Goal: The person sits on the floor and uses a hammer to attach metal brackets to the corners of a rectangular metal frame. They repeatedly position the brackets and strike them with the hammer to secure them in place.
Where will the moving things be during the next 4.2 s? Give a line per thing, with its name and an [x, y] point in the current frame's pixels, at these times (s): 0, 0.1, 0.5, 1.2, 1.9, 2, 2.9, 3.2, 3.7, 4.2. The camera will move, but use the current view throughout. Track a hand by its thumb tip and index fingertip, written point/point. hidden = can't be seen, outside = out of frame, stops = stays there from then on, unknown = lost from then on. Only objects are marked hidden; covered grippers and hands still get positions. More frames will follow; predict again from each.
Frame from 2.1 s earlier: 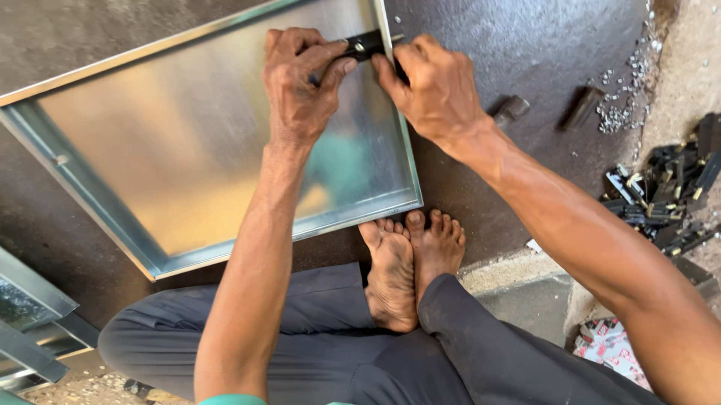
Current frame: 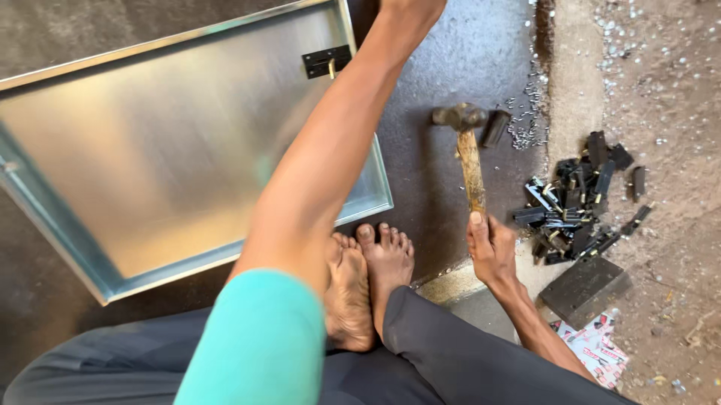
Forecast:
rectangular sheet-metal frame: [191, 152] [191, 152] [191, 152] [191, 152] [191, 152] [191, 152] [191, 152] [191, 152] [191, 152] [223, 161]
wooden-handled hammer: [471, 169] [478, 175] [457, 154] [458, 77] [583, 143] [576, 141] [417, 79] [648, 93] [469, 179] [474, 182]
black latch bracket: [327, 61] [327, 61] [327, 61] [327, 61] [327, 61] [327, 61] [327, 61] [327, 61] [334, 55] [312, 57]
short thick steel cylinder: [493, 128] [493, 128] [493, 128] [493, 128] [483, 114] [473, 73] [340, 24] [340, 18] [422, 134] [489, 229]
thin steel punch: hidden hidden [357, 32] [359, 42] [503, 136] [520, 148] [520, 148] [520, 148] [520, 148] hidden
right hand: [476, 217]/[473, 238] [482, 222]/[482, 243] [469, 197]/[469, 224] [458, 142]/[461, 160] [554, 196]/[531, 217] [554, 195]/[534, 216] [448, 129]/[451, 154] [537, 110]/[504, 121] [496, 190]/[501, 198] [484, 88]/[487, 85]

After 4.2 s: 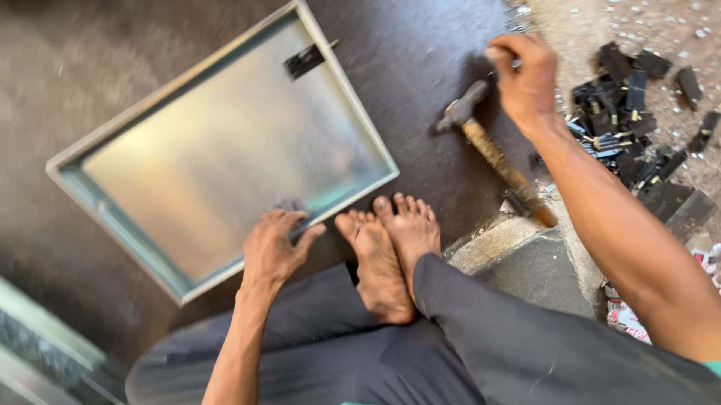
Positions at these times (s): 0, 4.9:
rectangular sheet-metal frame: [225, 155] [256, 135]
left hand: [316, 216]/[305, 209] [316, 25]/outside
right hand: [487, 55]/[491, 52] [426, 110]/[432, 129]

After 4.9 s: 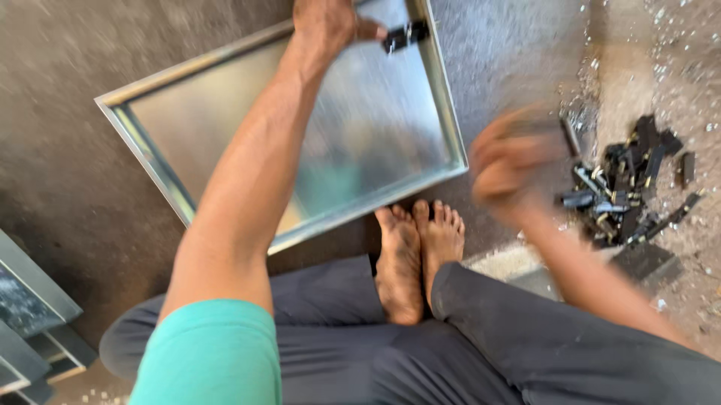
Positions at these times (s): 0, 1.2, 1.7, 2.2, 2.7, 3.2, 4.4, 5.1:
rectangular sheet-metal frame: [304, 129] [412, 169] [290, 130] [312, 136] stops
wooden-handled hammer: hidden [517, 160] [517, 160] [517, 160] [517, 160] [517, 160] [517, 160] [455, 166]
black latch bracket: hidden hidden hidden [564, 199] [420, 155] [434, 134] [450, 125] [429, 141]
left hand: [381, 42]/outside outside [380, 192]/[359, 184] [420, 183]/[413, 168] [342, 170]/[339, 146] [360, 144]/[368, 137] [394, 138]/[390, 122] [393, 136]/[392, 127]
right hand: [484, 141]/[475, 159] [456, 209]/[479, 161] [577, 158]/[588, 149] [496, 197]/[494, 195] [543, 130]/[542, 126] [451, 132]/[446, 130] [493, 171]/[522, 156] [463, 204]/[467, 217]

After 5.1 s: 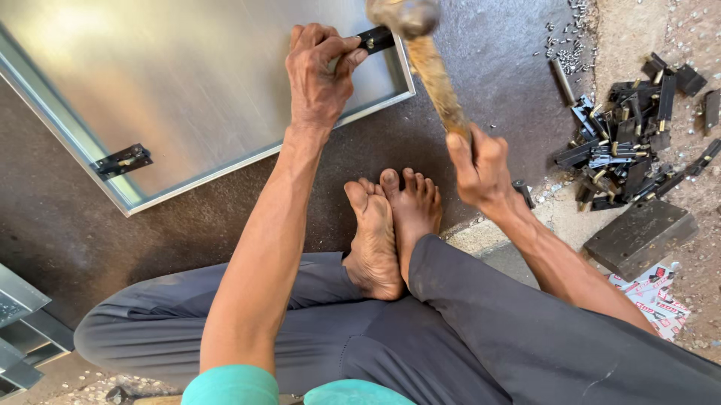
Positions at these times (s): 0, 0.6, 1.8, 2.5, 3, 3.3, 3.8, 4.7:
wooden-handled hammer: [437, 84] [547, 108] [548, 118] [455, 66] [570, 66] [617, 91] [567, 101] [595, 97]
black latch bracket: [375, 40] hidden [410, 33] stops
short thick steel cylinder: [524, 195] [524, 195] [524, 195] [524, 195] [524, 195] hidden hidden [396, 22]
thin steel punch: [562, 81] hidden outside [376, 26] [384, 66] [534, 180] stops
left hand: [362, 52]/[358, 39] [394, 85]/[413, 52] [375, 5]/outside [376, 32]/[388, 9] [411, 81]/[435, 48] [508, 187]/[523, 183] [511, 168]/[514, 157] [375, 28]/outside
right hand: [449, 133]/[455, 148] [532, 155]/[518, 178] [539, 177]/[522, 192] [507, 123]/[512, 148] [571, 123]/[557, 155] [605, 154]/[580, 182] [571, 158]/[561, 182] [574, 132]/[537, 142]

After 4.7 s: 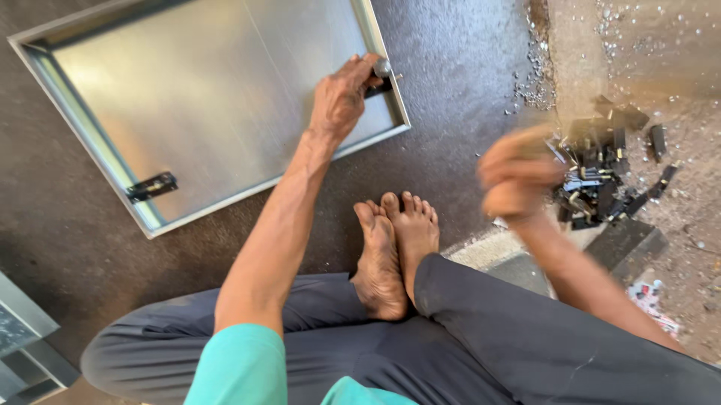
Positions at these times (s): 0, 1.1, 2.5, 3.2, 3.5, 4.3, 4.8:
rectangular sheet-metal frame: [214, 101] [214, 101] [222, 130] [225, 131] [217, 131] [223, 123] [216, 127]
wooden-handled hammer: [558, 126] [474, 242] [474, 242] [443, 160] [428, 137] [425, 141] [431, 126]
short thick steel cylinder: [381, 71] [549, 121] stops
left hand: [366, 78]/[380, 55] [377, 126]/[364, 107] [345, 154]/[331, 150] [352, 159]/[339, 154] stops
right hand: [538, 153]/[511, 165] [487, 165]/[493, 155] [399, 153]/[412, 123] [459, 209]/[462, 199] [440, 179]/[443, 194] [445, 182]/[449, 203] [447, 179]/[450, 198]

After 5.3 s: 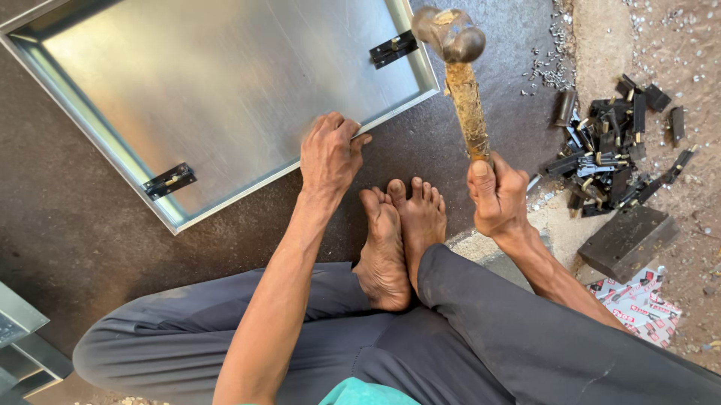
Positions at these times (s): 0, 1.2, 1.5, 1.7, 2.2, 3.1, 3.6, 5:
rectangular sheet-metal frame: [220, 90] [229, 68] [233, 66] [213, 68] [290, 79] outside stops
rectangular sheet-metal frame: hidden hidden hidden hidden hidden outside outside [206, 127]
wooden-handled hammer: [466, 104] [608, 80] [456, 140] [484, 163] [466, 205] stops
left hand: [367, 137]/[355, 128] [365, 40]/[354, 33] [366, 38]/[356, 27] [392, 34]/[358, 19] [241, 210]/[256, 214] outside outside/[19, 119] [333, 182]/[322, 170]
right hand: [480, 166]/[474, 186] [535, 146]/[504, 147] [473, 181]/[471, 198] [497, 205]/[507, 206] [385, 206]/[360, 197] outside [266, 144]/[248, 139] [579, 150]/[587, 139]

